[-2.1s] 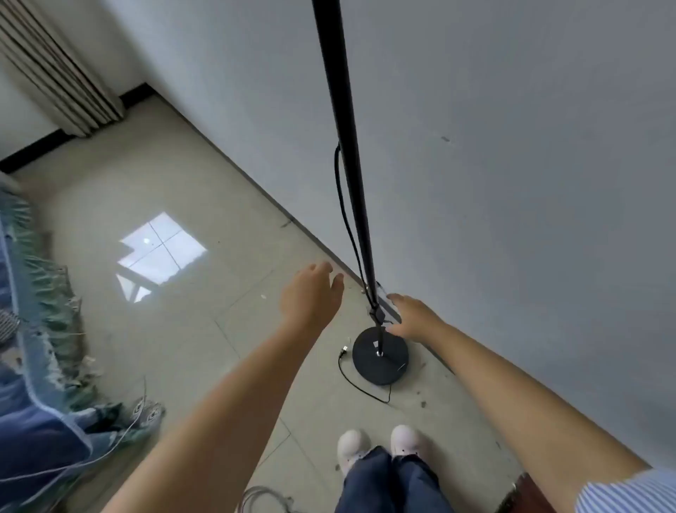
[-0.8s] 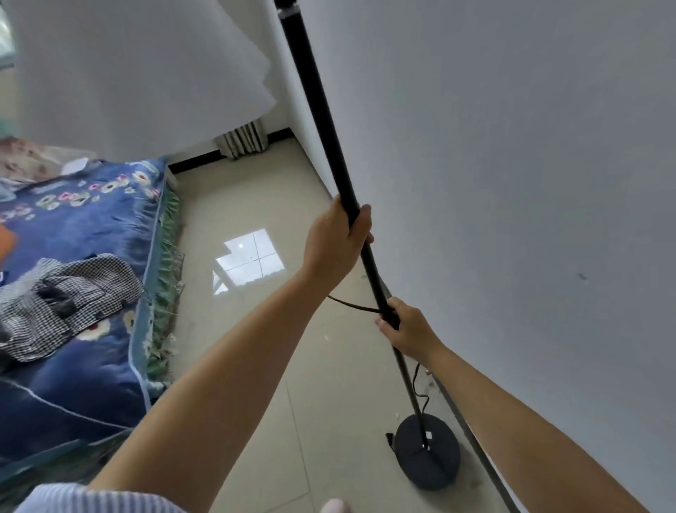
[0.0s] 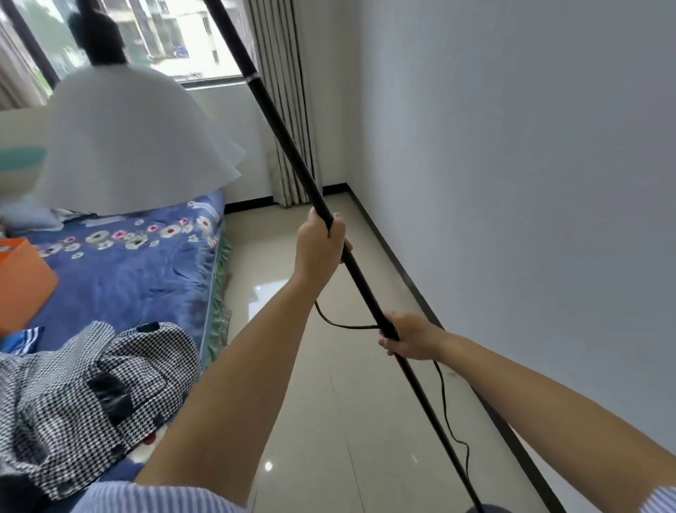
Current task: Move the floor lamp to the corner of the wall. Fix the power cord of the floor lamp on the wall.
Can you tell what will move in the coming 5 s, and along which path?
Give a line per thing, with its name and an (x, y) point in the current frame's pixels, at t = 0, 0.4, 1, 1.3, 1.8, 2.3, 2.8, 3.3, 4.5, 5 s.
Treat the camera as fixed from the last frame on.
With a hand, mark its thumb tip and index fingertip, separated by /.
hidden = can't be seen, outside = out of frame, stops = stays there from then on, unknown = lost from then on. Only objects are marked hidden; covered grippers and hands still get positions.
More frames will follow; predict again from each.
black floor lamp with white shade: (336, 238) (279, 148) (265, 106) (274, 95) (285, 84) (305, 77) (313, 79) (318, 80) stops
black power cord with inline switch: (393, 332) (310, 208) (278, 140) (284, 124) (292, 108) (309, 98) (315, 99) (321, 100) (306, 108) (303, 106)
left hand: (333, 213)/(335, 223) (271, 123)/(271, 125) (256, 85)/(256, 88) (268, 77)/(268, 80) (280, 70)/(277, 71) (301, 62)/(299, 64) (310, 67)/(309, 69) (316, 68)/(314, 67) (295, 99)/(299, 97) (302, 103)/(306, 102)
right hand: (381, 338)/(388, 336) (304, 215)/(306, 211) (275, 145)/(274, 141) (281, 128)/(281, 125) (290, 111)/(290, 108) (306, 100)/(307, 101) (312, 99)/(314, 100) (319, 99)/(321, 99) (303, 107)/(306, 108) (302, 109)/(298, 109)

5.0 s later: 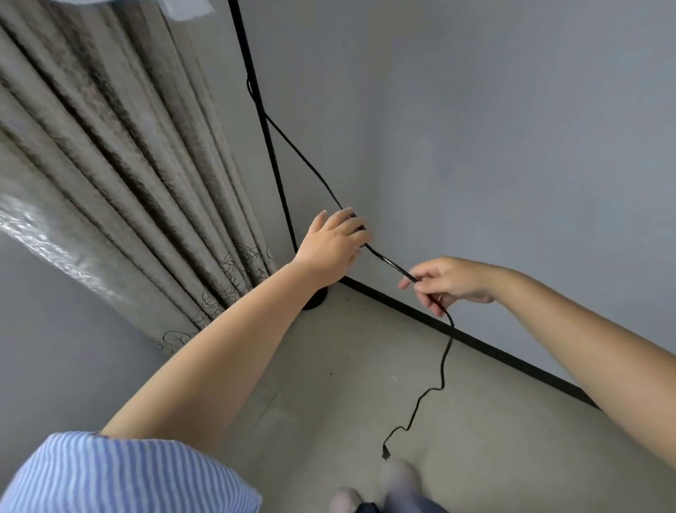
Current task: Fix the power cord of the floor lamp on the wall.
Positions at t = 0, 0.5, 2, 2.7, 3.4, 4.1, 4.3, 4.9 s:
black power cord with inline switch: (389, 262) (421, 255) (343, 218) (344, 220) (342, 220) (354, 227) (368, 242) (394, 237)
left hand: (356, 246)/(367, 232) (388, 246)/(386, 251) (333, 213)/(332, 213) (330, 214)/(334, 216) (326, 219)/(329, 223) (339, 222)/(344, 222) (357, 233)/(360, 233) (384, 233)/(387, 232)
right hand: (411, 285)/(399, 291) (452, 255)/(438, 258) (351, 223)/(351, 223) (352, 225)/(352, 225) (352, 218)/(352, 219) (364, 238)/(361, 230) (375, 249)/(373, 253) (400, 241)/(401, 242)

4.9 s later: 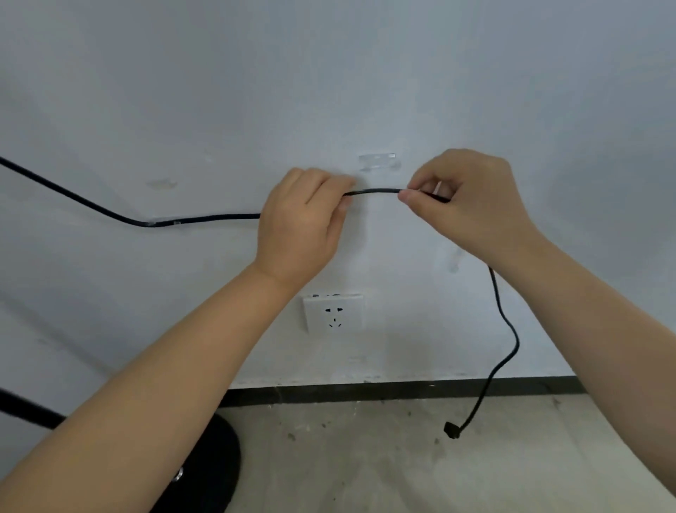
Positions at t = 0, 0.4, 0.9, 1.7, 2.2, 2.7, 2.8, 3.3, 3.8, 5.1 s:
black power cord with inline switch: (372, 190) (371, 170) (400, 154) (418, 200) (416, 219) (407, 218) (401, 223) (419, 220) (425, 219) (416, 323)
left hand: (335, 194)/(338, 190) (333, 182)/(333, 184) (359, 160)/(368, 153) (448, 246)/(446, 248) (453, 251)/(457, 257) (432, 260)/(443, 257) (421, 264)/(433, 259) (441, 251)/(459, 254) (444, 246)/(462, 241) (339, 391)/(346, 391)
right hand: (400, 191)/(405, 194) (398, 149)/(395, 151) (430, 152)/(423, 155) (475, 296)/(480, 302) (480, 282)/(491, 305) (472, 300)/(468, 312) (456, 304)/(456, 324) (490, 311)/(484, 331) (462, 308)/(451, 305) (377, 346)/(378, 362)

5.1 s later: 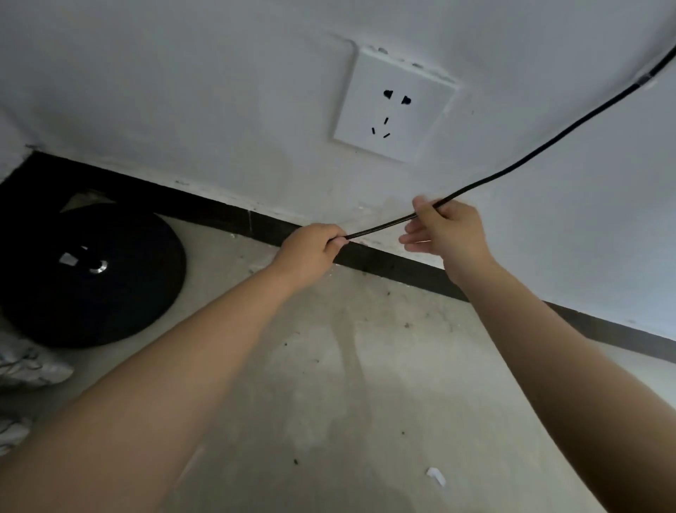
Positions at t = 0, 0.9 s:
black power cord with inline switch: (486, 180) (443, 199)
left hand: (338, 236)/(344, 241) (341, 219)/(337, 227)
right hand: (413, 197)/(409, 214) (385, 212)/(375, 230)

